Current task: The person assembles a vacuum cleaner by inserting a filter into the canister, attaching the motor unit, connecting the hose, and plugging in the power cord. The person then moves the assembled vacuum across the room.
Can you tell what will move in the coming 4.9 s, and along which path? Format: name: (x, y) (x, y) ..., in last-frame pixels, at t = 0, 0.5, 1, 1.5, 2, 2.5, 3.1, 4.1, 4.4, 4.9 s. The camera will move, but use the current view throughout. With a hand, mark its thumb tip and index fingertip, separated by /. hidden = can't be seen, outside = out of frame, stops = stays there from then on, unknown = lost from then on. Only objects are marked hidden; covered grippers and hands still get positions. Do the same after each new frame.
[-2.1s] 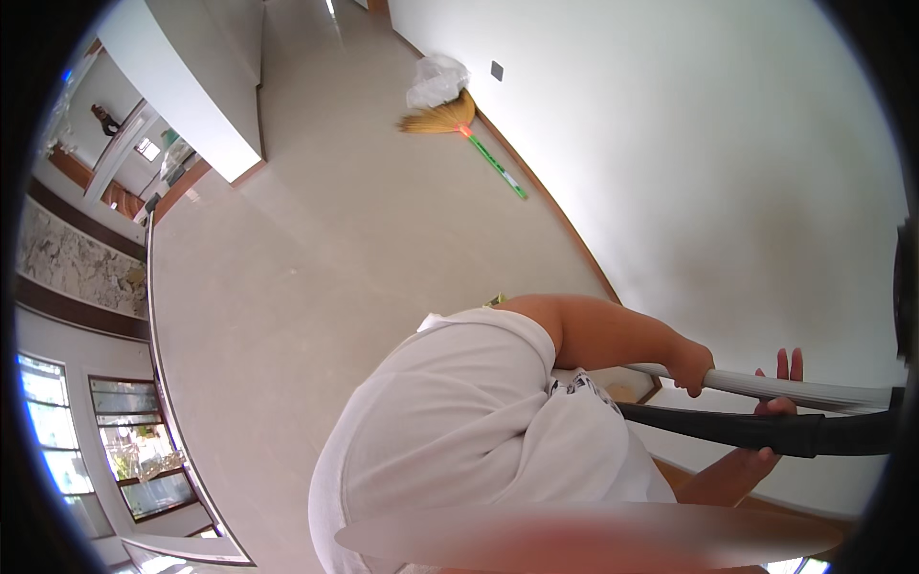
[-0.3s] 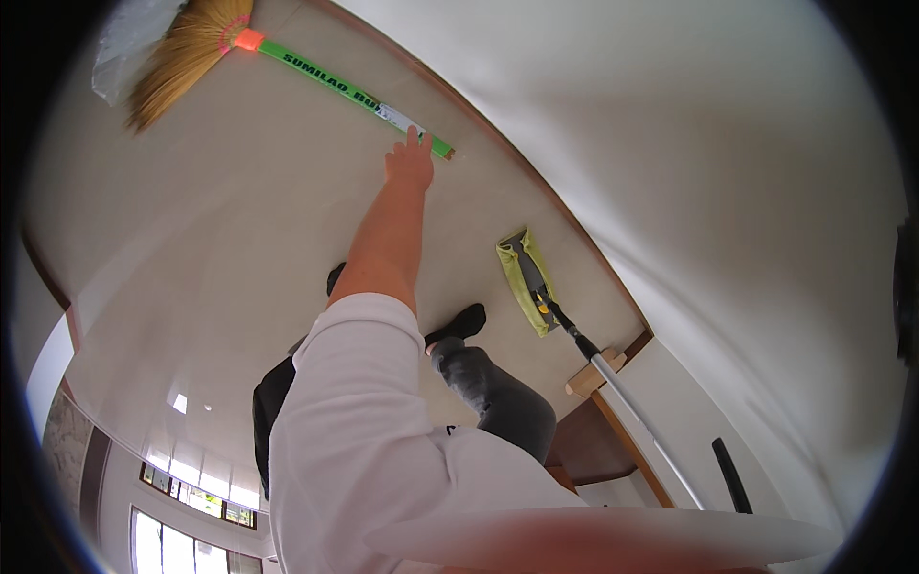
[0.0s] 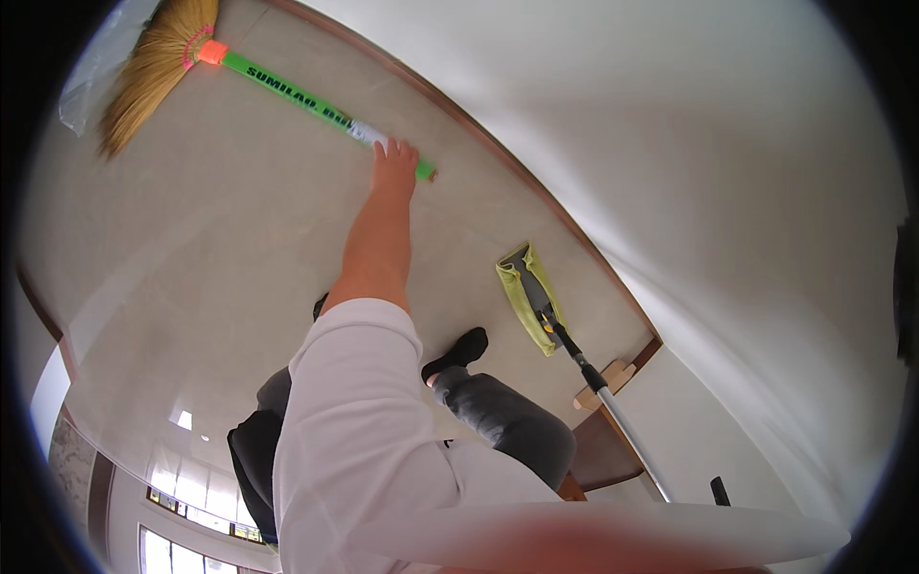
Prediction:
straw broom with green handle: (251, 69) (173, 171) outside (619, 369) (629, 297) (632, 343) (571, 445) (528, 531) (544, 526) (572, 508)
flat mop with yellow pad and silver pole: (632, 438) (668, 453) (667, 553) (661, 544) (648, 539) (622, 551) (623, 561) outside outside outside
black vacuum tube with crevice nozzle: (719, 492) (751, 536) outside outside outside (642, 571) outside outside outside outside
left hand: (406, 170)/(413, 152) (369, 339)/(372, 332) (479, 573)/(488, 546) (612, 379)/(615, 369) (649, 311)/(648, 303) (621, 351)/(620, 345) (569, 448)/(572, 444) (536, 527)/(534, 525) (552, 522)/(550, 522) (502, 524)/(500, 524)
right hand: outside (764, 551)/(758, 554) (698, 572)/(693, 569) (679, 561)/(676, 561) (663, 559)/(660, 558) (653, 566)/(647, 565) outside/(643, 573) outside outside outside

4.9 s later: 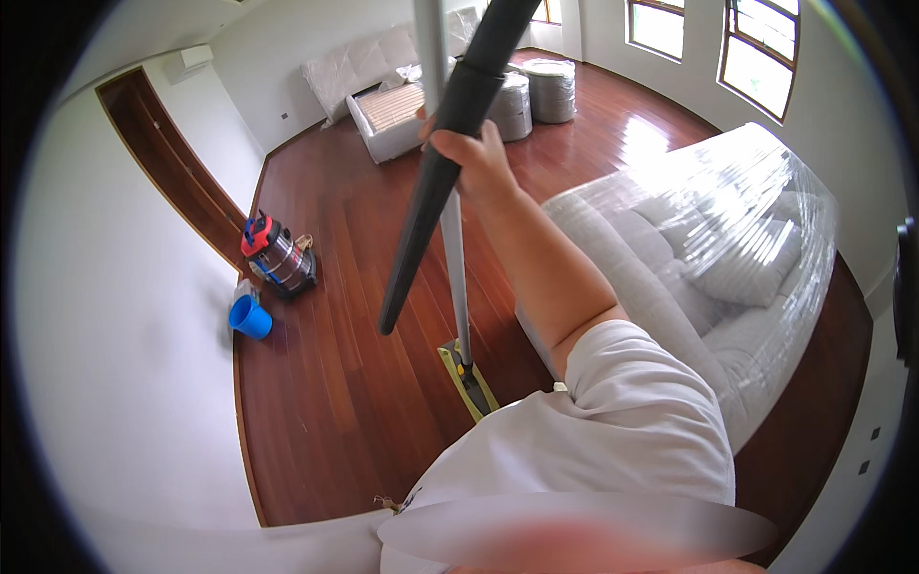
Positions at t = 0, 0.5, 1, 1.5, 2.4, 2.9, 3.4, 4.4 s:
straw broom with green handle: (348, 400) (313, 362) (288, 331) (281, 269) (278, 198) (277, 196) (259, 194) (221, 212)
flat mop with yellow pad and silver pole: (452, 230) (395, 160) (425, 145) (390, 124) (348, 92) (310, 119) (266, 126) (195, 161)
black vacuum tube with crevice nozzle: (467, 100) (395, 90) (406, 79) (363, 70) (325, 66) (300, 87) (263, 106) (197, 150)
left hand: (400, 486)/(402, 488) (335, 409)/(335, 409) (280, 313)/(278, 312) (273, 256)/(272, 254) (275, 193)/(274, 192) (271, 196)/(271, 197) (253, 196)/(252, 197) (218, 215)/(216, 216)
right hand: (434, 139)/(428, 119) (377, 102)/(380, 97) (407, 70)/(406, 68) (363, 63)/(363, 63) (325, 62)/(324, 61) (301, 72)/(296, 73) (266, 93)/(260, 95) (200, 140)/(194, 143)

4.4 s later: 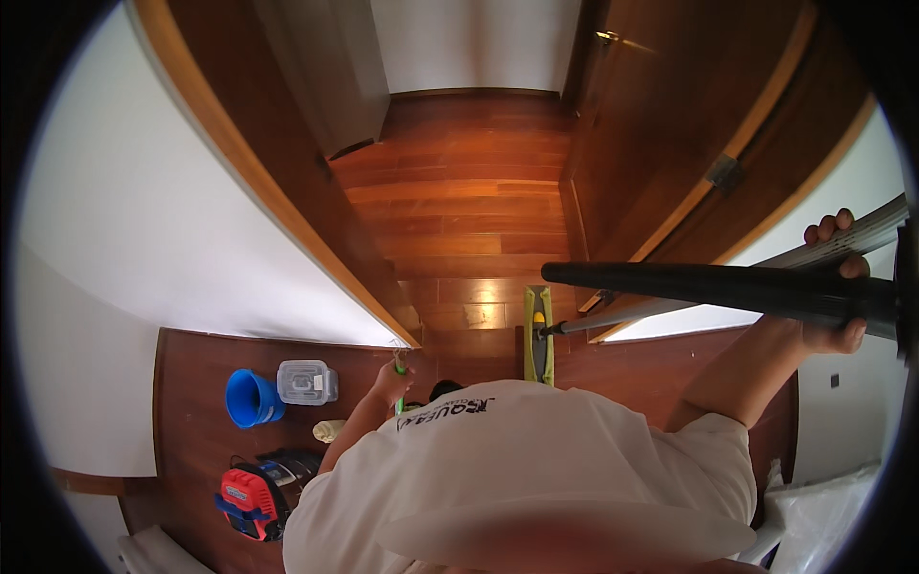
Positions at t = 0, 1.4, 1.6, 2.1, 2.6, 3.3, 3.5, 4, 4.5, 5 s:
straw broom with green handle: (399, 402) (424, 173) (430, 151) (400, 127) (394, 86) (407, 87) (410, 90) (414, 82) (414, 64) (414, 49)
flat mop with yellow pad and silver pole: (675, 303) (512, 10) outside outside outside outside stops
black vacuum tube with crevice nozzle: (797, 294) (548, 2) outside outside outside outside (417, 3) (443, 12) (442, 20) (420, 34)
left hand: (414, 376)/(411, 372) (414, 146)/(411, 147) (416, 126)/(412, 127) (393, 111)/(388, 114) (385, 73)/(382, 75) (395, 77)/(392, 80) (397, 79)/(394, 84) (403, 71)/(399, 74) (407, 54)/(402, 56) (406, 38)/(402, 40)
right hand: (858, 344)/(853, 270) outside outside outside outside (405, 4)/(407, 3) (413, 13)/(414, 14) (438, 23)/(441, 22) (440, 31)/(441, 32) (429, 45)/(426, 46)

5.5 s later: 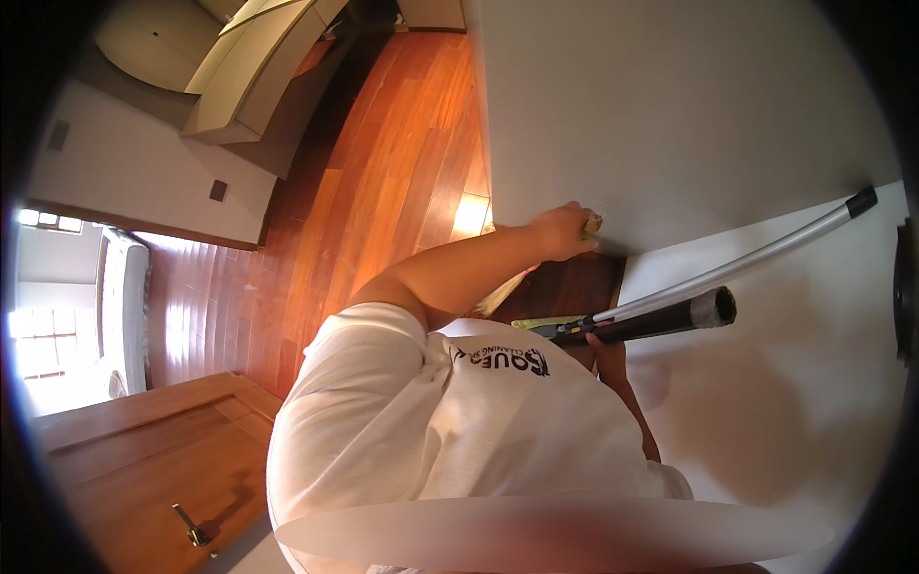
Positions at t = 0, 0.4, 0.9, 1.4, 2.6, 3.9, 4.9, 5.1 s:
straw broom with green handle: (531, 267) (531, 330) (531, 330) (531, 330) hidden hidden hidden hidden
black vacuum tube with crevice nozzle: (646, 324) (641, 314) (584, 285) (608, 286) (244, 316) (111, 315) (135, 186) (141, 177)
left hand: (595, 242)/(591, 225) (541, 277)/(538, 256) (332, 356)/(334, 353) (307, 343)/(304, 340) (195, 418)/(197, 404) (114, 314)/(111, 310) (115, 253)/(116, 250) (116, 242)/(117, 239)
right hand: (587, 336)/(597, 324) (574, 334)/(583, 322) (566, 283)/(576, 279) (616, 273)/(621, 276) (288, 208)/(286, 219) (135, 316)/(134, 309) (143, 182)/(147, 176) (149, 173)/(153, 168)

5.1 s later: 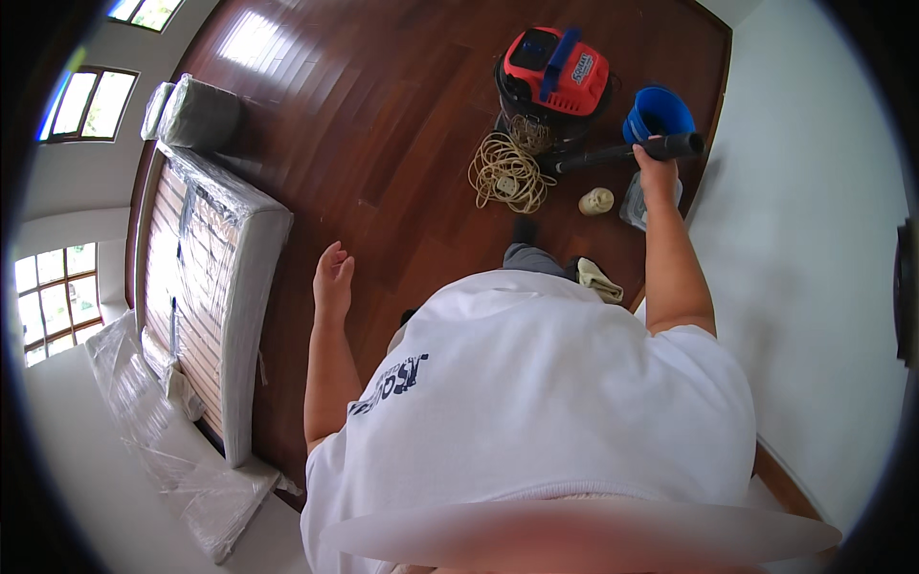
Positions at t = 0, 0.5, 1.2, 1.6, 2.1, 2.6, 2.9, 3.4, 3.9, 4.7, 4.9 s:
black vacuum tube with crevice nozzle: (639, 151) (607, 102) (599, 112) (606, 106) stops
left hand: (351, 259)/(340, 243) (341, 168)/(335, 158) (367, 58)/(369, 51) (393, 63)/(393, 58) (476, 40)/(477, 39) (569, 82)/(560, 87) (572, 92)/(564, 98) (578, 71)/(573, 74) (500, 68)/(498, 68) (485, 152)/(479, 157) (507, 158)/(504, 163)
right hand: (633, 144)/(647, 140) (605, 127)/(616, 115) (604, 133)/(616, 137) (558, 163)/(574, 173) (547, 92)/(562, 94) (553, 90)/(572, 100) (548, 91)/(568, 98) (547, 92)/(564, 99) (557, 84)/(572, 91) (553, 74)/(572, 85) (552, 71)/(576, 81)

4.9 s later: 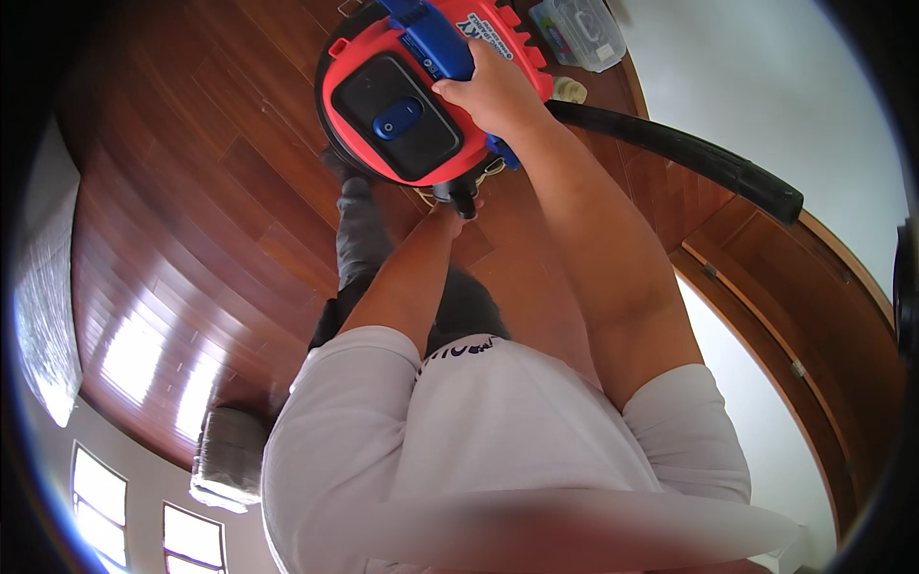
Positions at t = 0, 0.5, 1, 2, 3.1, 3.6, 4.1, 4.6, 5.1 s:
red vacuum motor unit with blue handle: (428, 83) (430, 79) (450, 90) (526, 180) (587, 242) (565, 323) (536, 265) (523, 237) (522, 229)
left hand: (472, 184)/(472, 188) (496, 179)/(492, 179) (379, 244)/(373, 237) (420, 135)/(428, 121) (400, 309)/(402, 278) (420, 300)/(424, 274) (294, 283)/(286, 268) (355, 280)/(351, 263) (360, 277)/(355, 260)
right hand: (437, 87)/(467, 48) (441, 86)/(467, 48) (511, 141)/(534, 98) (563, 290)/(580, 262) (656, 284)/(668, 255) (620, 370)/(624, 352) (551, 293)/(549, 281) (536, 267)/(533, 256) (537, 253)/(531, 246)

